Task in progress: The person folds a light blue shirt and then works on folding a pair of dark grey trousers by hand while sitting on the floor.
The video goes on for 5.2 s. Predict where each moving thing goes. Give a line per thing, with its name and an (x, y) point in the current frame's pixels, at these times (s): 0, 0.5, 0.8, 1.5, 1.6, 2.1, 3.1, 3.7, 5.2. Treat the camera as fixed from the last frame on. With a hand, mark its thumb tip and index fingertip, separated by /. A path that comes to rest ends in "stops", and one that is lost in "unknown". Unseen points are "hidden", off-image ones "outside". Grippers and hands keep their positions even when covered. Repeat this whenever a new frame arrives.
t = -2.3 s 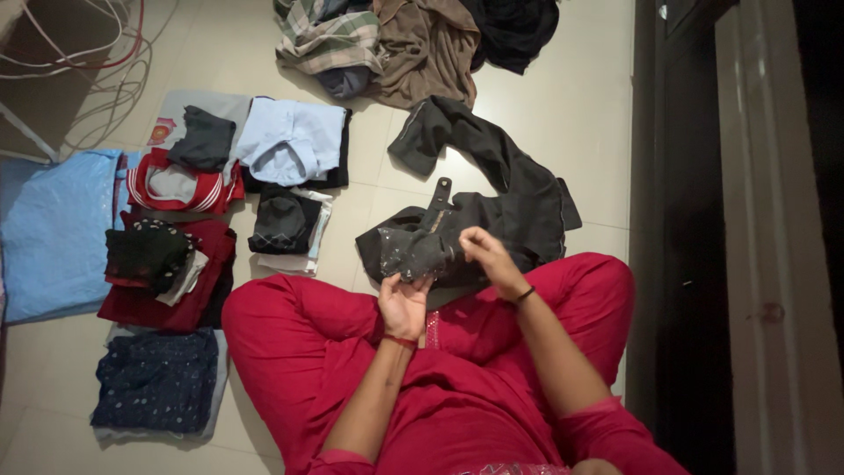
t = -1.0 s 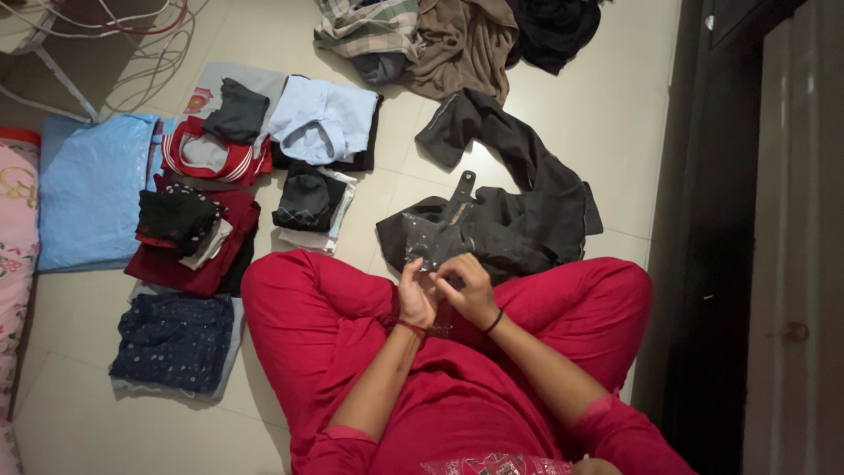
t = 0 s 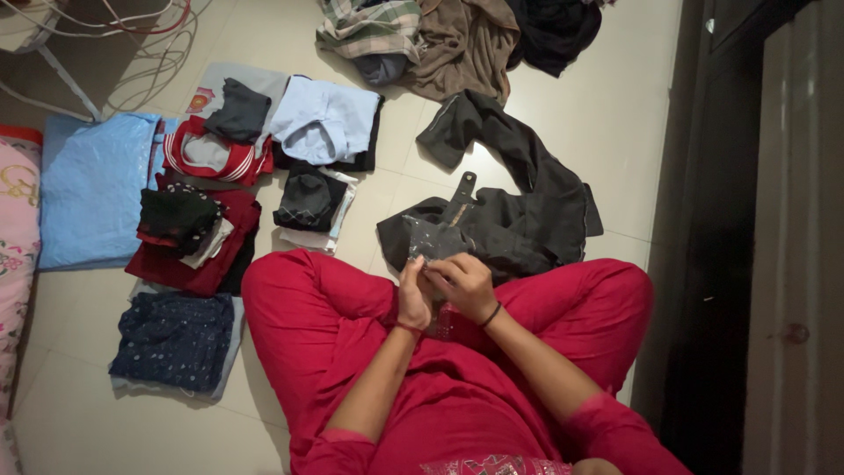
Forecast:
dark grey trousers: (516, 226) (515, 225) (518, 225) (521, 219) (522, 219) (524, 219) (528, 210) stops
left hand: (417, 259)/(426, 255) (412, 251)/(426, 248) (421, 254)/(428, 251) (426, 262)/(425, 250) (435, 263)/(428, 249) (434, 262)/(424, 247) (446, 255)/(448, 240) (415, 244)/(411, 230) (431, 246)/(431, 228)
right hand: (431, 272)/(436, 267) (425, 311)/(433, 305) (434, 292)/(442, 288) (458, 252)/(457, 244) (458, 254)/(456, 245) (458, 254)/(458, 244) (458, 250)/(456, 243) (459, 247)/(456, 240) (473, 246)/(472, 240)

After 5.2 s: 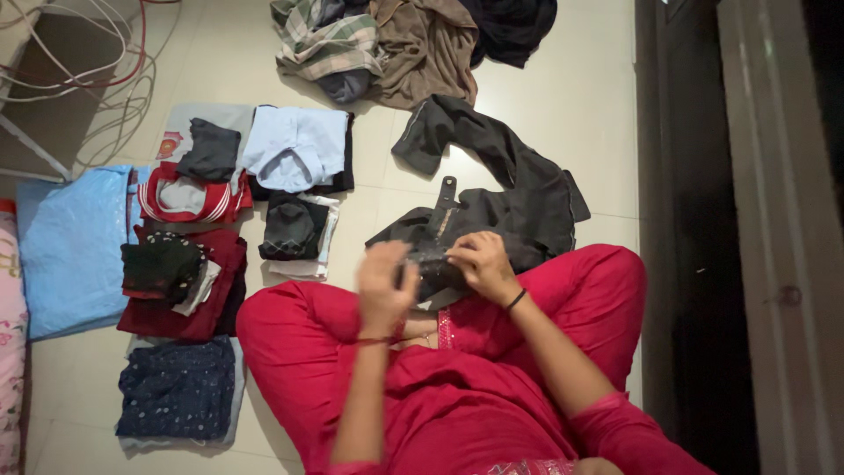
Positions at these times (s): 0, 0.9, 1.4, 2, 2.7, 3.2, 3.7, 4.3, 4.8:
left hand: (411, 269)/(407, 251) (397, 266)/(412, 268) (398, 267)/(413, 263) (429, 280)/(428, 282) (402, 238)/(416, 261) (406, 237)/(420, 252) (408, 241)/(428, 248) (409, 237)/(432, 247) (404, 237)/(423, 255)
right hand: (453, 260)/(451, 255) (450, 279)/(437, 265) (415, 337)/(411, 319) (423, 246)/(422, 249) (417, 260)/(429, 263) (418, 245)/(419, 242) (421, 244)/(429, 247) (421, 240)/(419, 240) (414, 251)/(412, 249)

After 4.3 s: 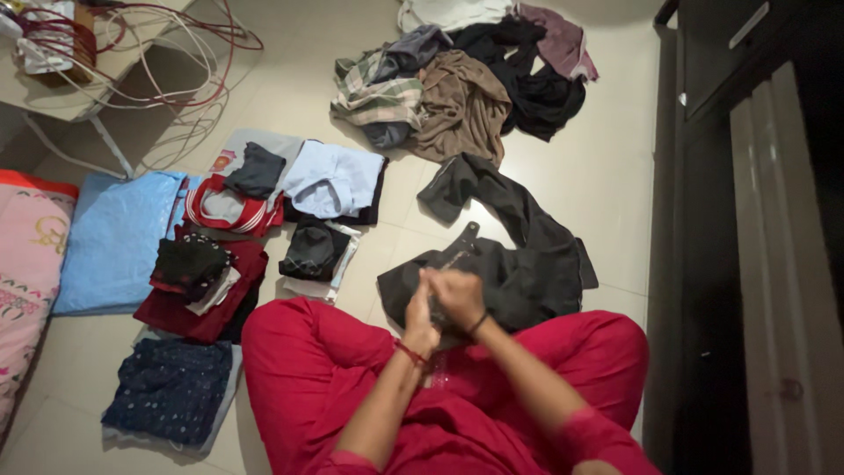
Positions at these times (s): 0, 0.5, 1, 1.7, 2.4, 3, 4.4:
left hand: (420, 276)/(440, 288) (416, 275)/(430, 295) (394, 269)/(414, 290) (408, 279)/(418, 287) (429, 291)/(434, 291) (423, 287)/(431, 289) (427, 280)/(443, 296)
right hand: (430, 279)/(429, 279) (422, 288)/(421, 286) (461, 250)/(461, 270) (435, 292)/(439, 287) (443, 289)/(445, 287) (448, 281)/(451, 280) (425, 293)/(426, 290)

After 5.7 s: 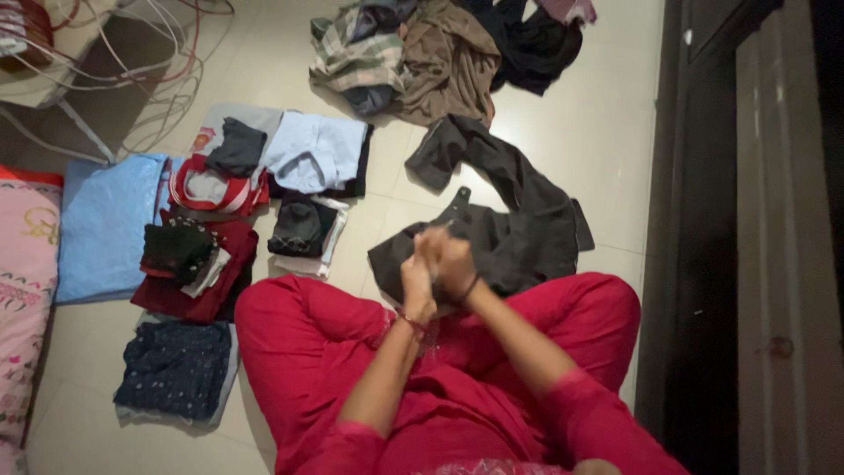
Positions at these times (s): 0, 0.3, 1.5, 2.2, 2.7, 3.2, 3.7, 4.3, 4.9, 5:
left hand: (419, 243)/(435, 259) (417, 247)/(434, 265) (400, 236)/(411, 250) (431, 259)/(428, 245) (420, 251)/(424, 247) (400, 246)/(403, 242) (427, 244)/(418, 237) (411, 242)/(410, 235) (444, 249)/(458, 260) (442, 251)/(457, 256)
right hand: (422, 243)/(427, 240) (413, 251)/(423, 247) (430, 264)/(432, 252) (460, 237)/(457, 232) (469, 240)/(470, 224) (464, 252)/(469, 227) (446, 259)/(448, 256) (454, 253)/(462, 255) (448, 246)/(452, 253) (449, 243)/(452, 240)

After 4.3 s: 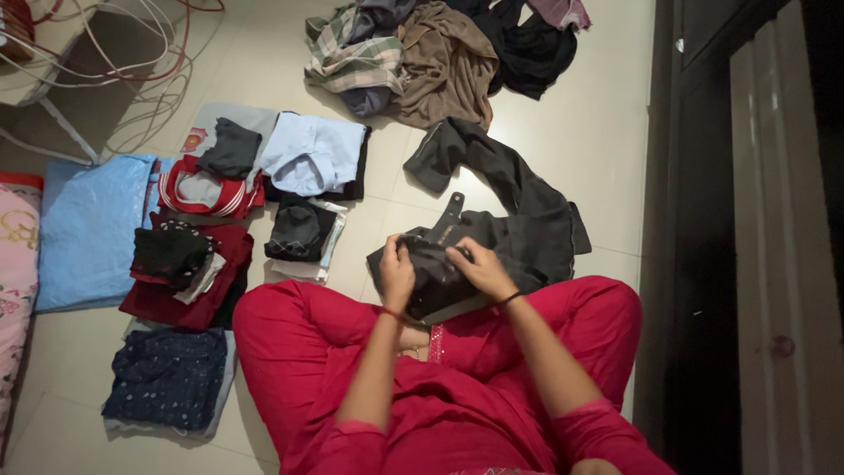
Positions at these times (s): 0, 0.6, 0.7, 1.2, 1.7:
left hand: (405, 242)/(404, 235) (438, 248)/(453, 259) (436, 250)/(452, 256) (441, 249)/(455, 256) (453, 239)/(464, 244)
right hand: (450, 252)/(457, 254) (444, 246)/(448, 252) (445, 243)/(448, 239) (450, 238)/(453, 224) (469, 217)/(470, 214)

